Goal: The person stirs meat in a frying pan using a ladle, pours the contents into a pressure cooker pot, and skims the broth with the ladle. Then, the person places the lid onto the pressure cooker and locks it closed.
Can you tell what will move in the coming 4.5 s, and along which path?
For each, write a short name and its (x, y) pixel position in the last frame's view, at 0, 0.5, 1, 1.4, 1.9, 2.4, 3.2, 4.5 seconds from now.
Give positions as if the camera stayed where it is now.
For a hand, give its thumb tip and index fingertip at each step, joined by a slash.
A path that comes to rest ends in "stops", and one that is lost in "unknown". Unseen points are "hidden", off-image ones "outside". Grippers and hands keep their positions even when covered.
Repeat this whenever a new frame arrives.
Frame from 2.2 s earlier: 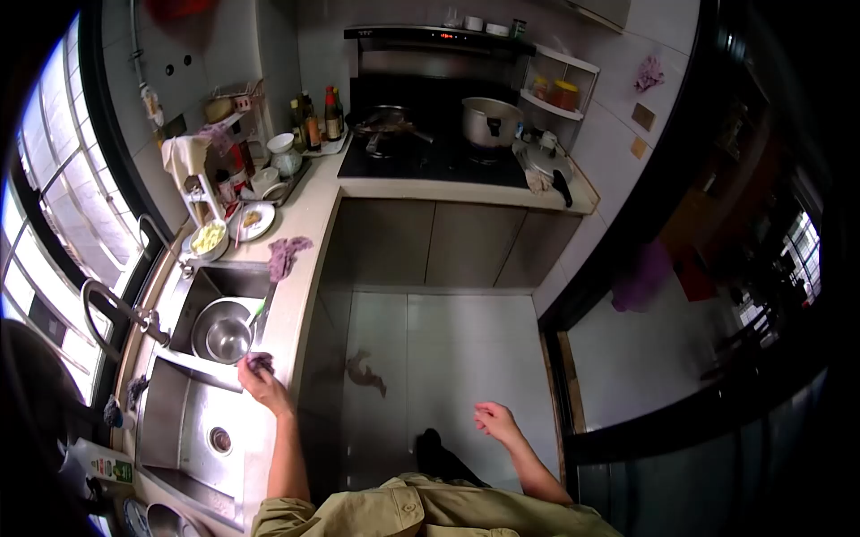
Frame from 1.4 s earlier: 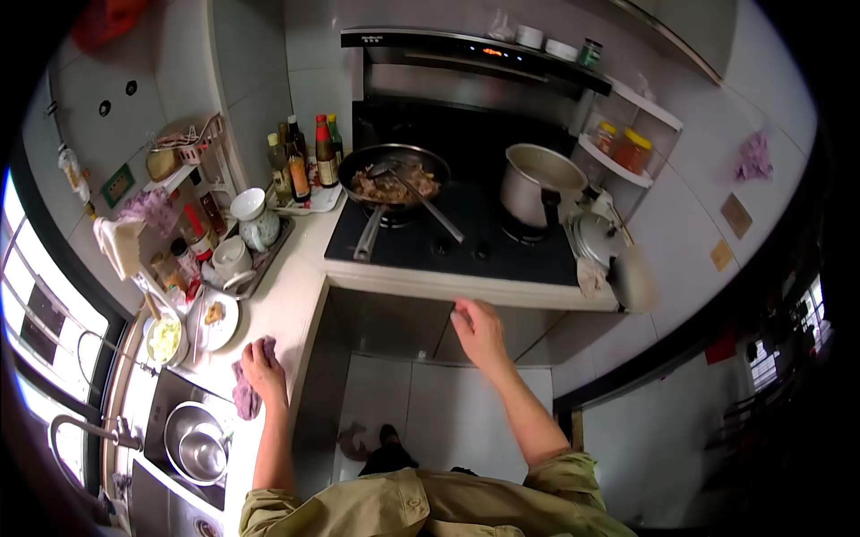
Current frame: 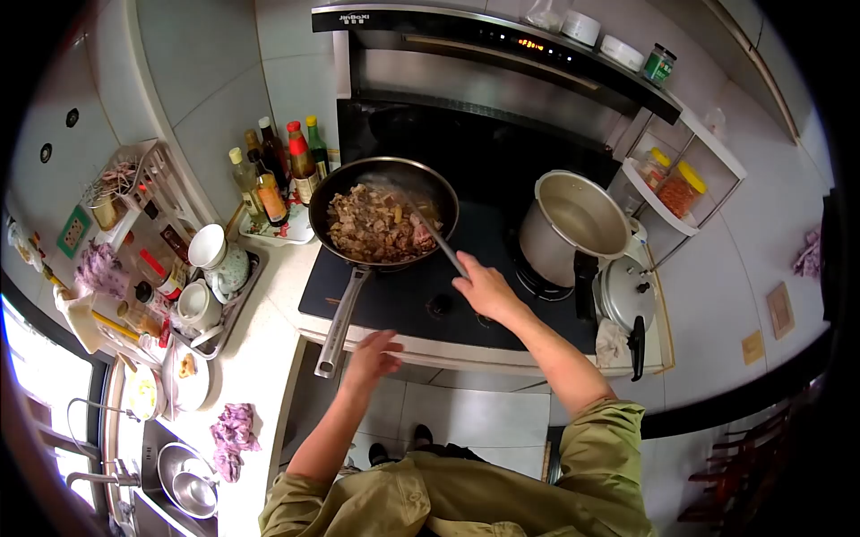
long steel ladle: (433, 232) (456, 235) (465, 216) (449, 246) (431, 252) (460, 254) (544, 228) (663, 256)
left hand: (385, 331)/(392, 333) (461, 303)/(442, 294) (449, 305)/(446, 294) (444, 313)/(452, 307) (313, 304)/(346, 303) (365, 308)/(388, 303) (550, 282)/(561, 284) (583, 291)/(579, 287)
right hand: (459, 281)/(463, 252) (493, 293)/(492, 264) (504, 284)/(503, 254) (492, 294)/(486, 270) (463, 285)/(455, 267) (502, 291)/(486, 274) (608, 253)/(577, 239) (686, 331)/(683, 296)

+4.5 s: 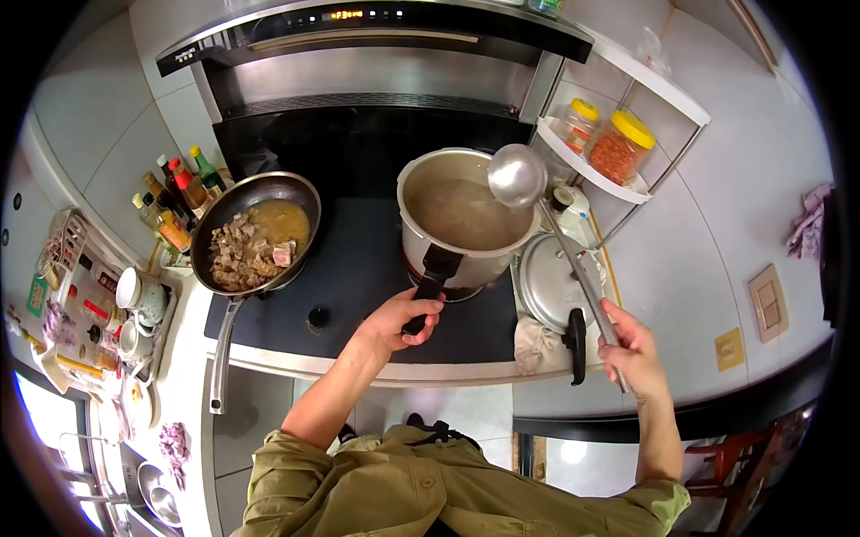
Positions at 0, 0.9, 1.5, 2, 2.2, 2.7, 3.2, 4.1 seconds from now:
black frying pan: (255, 234) (255, 234) (255, 234) (239, 237) (238, 237) (254, 235) stops
long steel ladle: (564, 248) (508, 250) (284, 235) (255, 265) (250, 270) (257, 271) (275, 268) (521, 250)
left hand: (439, 307)/(441, 300) (379, 332)/(374, 314) (304, 331)/(326, 338) (216, 361)/(228, 340) (205, 361)/(218, 338) (207, 346)/(238, 344) (308, 285)/(336, 281) (571, 291)/(587, 300)
right hand: (603, 356)/(603, 302) (558, 360)/(557, 300) (332, 307)/(328, 262) (302, 315)/(294, 281) (287, 307)/(289, 280) (296, 310)/(294, 288) (317, 312)/(306, 295) (597, 336)/(569, 298)

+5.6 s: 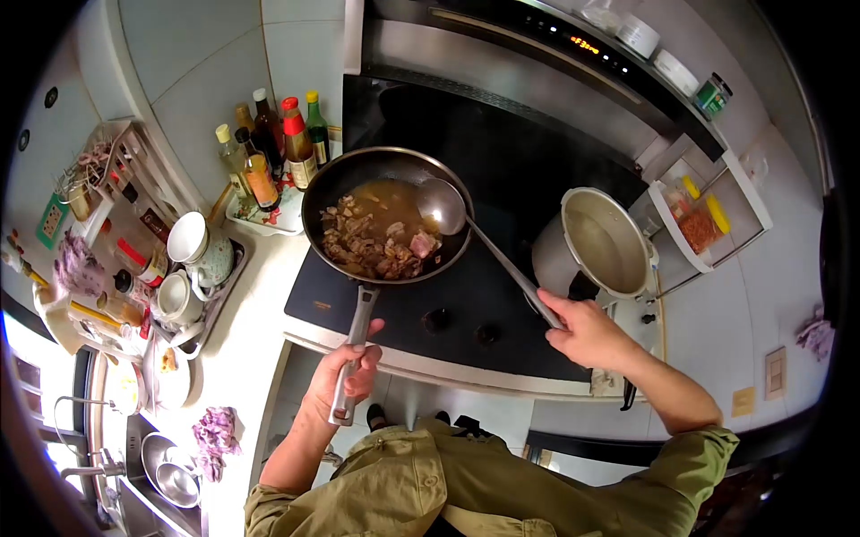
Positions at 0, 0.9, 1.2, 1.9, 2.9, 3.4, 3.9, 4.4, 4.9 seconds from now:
black frying pan: (387, 215) (386, 221) (390, 221) (458, 221) (568, 180) (592, 180) (602, 184) (621, 190) (625, 191)
long steel ladle: (494, 251) (463, 295) (487, 289) (627, 286) (678, 307) (688, 284) (670, 300) (673, 294) (661, 283)
browned meat pieces: (375, 242) (359, 238) (367, 234) (424, 230) (494, 164) (530, 175) (567, 219) (578, 226) (572, 228)
left hand: (357, 350)/(379, 327) (370, 353)/(381, 340) (380, 345)/(386, 342) (439, 390)/(445, 376) (620, 367)/(625, 350) (660, 350)/(656, 335) (668, 346)/(661, 330) (682, 344)/(670, 331) (685, 350)/(675, 334)
right hand: (557, 334)/(548, 291) (527, 350)/(504, 319) (551, 352)/(527, 318) (676, 361)/(653, 320) (677, 381)/(683, 349) (684, 377)/(694, 343) (668, 390)/(682, 357) (662, 380)/(680, 352) (657, 359)/(666, 337)

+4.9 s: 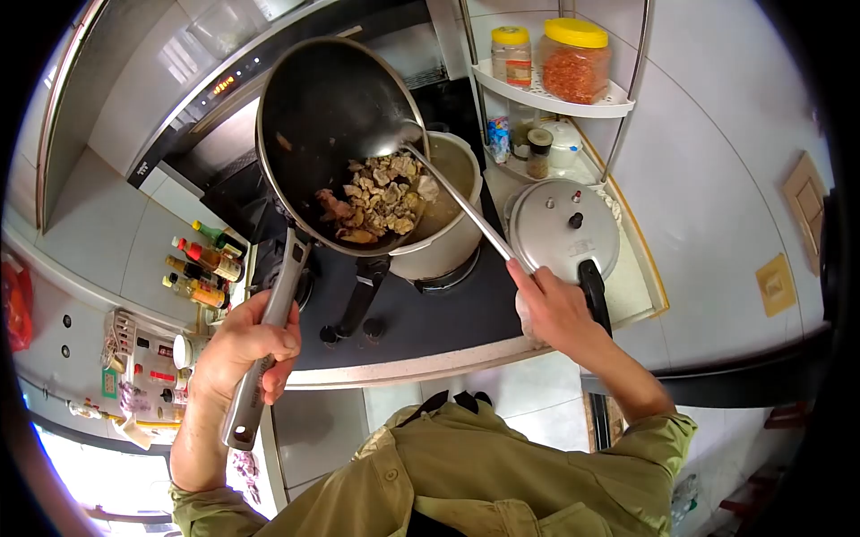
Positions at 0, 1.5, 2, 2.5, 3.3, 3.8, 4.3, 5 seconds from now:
black frying pan: (341, 145) (348, 144) (327, 135) (304, 149) (285, 165) (236, 233) (235, 284) (257, 273)
long steel ladle: (460, 199) (499, 234) (465, 218) (472, 202) (452, 261) (338, 238) (247, 320) (260, 314)
left hand: (288, 341)/(292, 320) (296, 338)/(297, 319) (267, 352)/(268, 333) (249, 369)/(251, 349) (219, 376)/(229, 359) (206, 410)/(213, 393) (225, 381)/(230, 372) (294, 367)/(307, 370)
right hand: (536, 294)/(517, 263) (616, 313)/(588, 284) (565, 307)/(544, 276) (570, 306)/(550, 274) (569, 356)/(536, 329) (433, 398)/(425, 339) (243, 359)/(246, 352) (461, 356)/(461, 345)

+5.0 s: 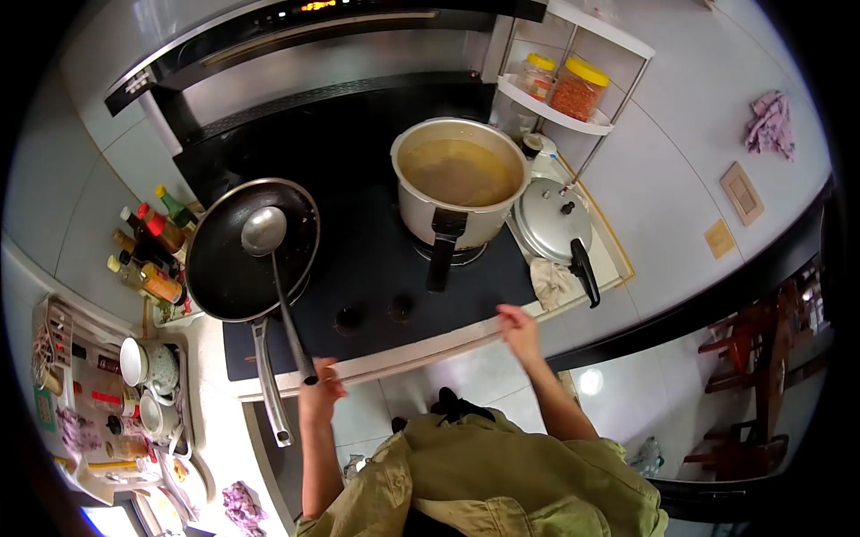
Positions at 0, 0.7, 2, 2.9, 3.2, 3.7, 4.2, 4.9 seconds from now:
long steel ladle: (281, 293) (281, 293) (278, 282) (550, 232) (546, 226) (554, 214) (536, 184) (509, 156)
left hand: (319, 360)/(333, 362) (413, 306)/(397, 307) (304, 381)/(320, 366) (413, 313)/(401, 297) (408, 312)/(400, 295) stops
right hand: (501, 320)/(499, 310) (595, 282)/(603, 269) (308, 354)/(317, 355) (629, 302)/(588, 269) (628, 282)/(585, 261) (628, 264)/(594, 246) (606, 195)/(583, 190) (556, 143)/(537, 151)

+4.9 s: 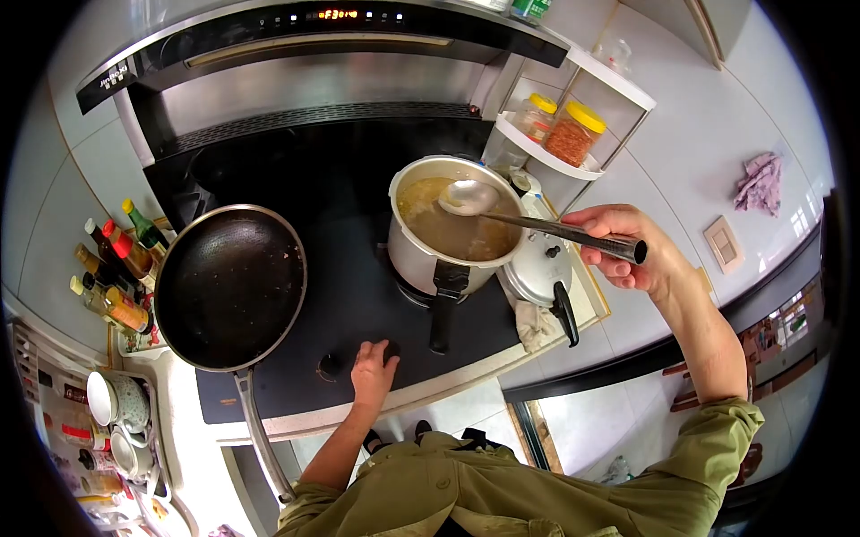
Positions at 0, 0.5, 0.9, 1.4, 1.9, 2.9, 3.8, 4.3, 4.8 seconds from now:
long steel ladle: (535, 224) (518, 216) (509, 223) (510, 240) (522, 266) (467, 356) hidden hidden (519, 388)
right hand: (593, 225)/(567, 226) (576, 216)/(557, 219) (565, 231)/(543, 224) (570, 271)/(545, 248) (585, 317)/(558, 284) (616, 365)/(570, 320) unknown

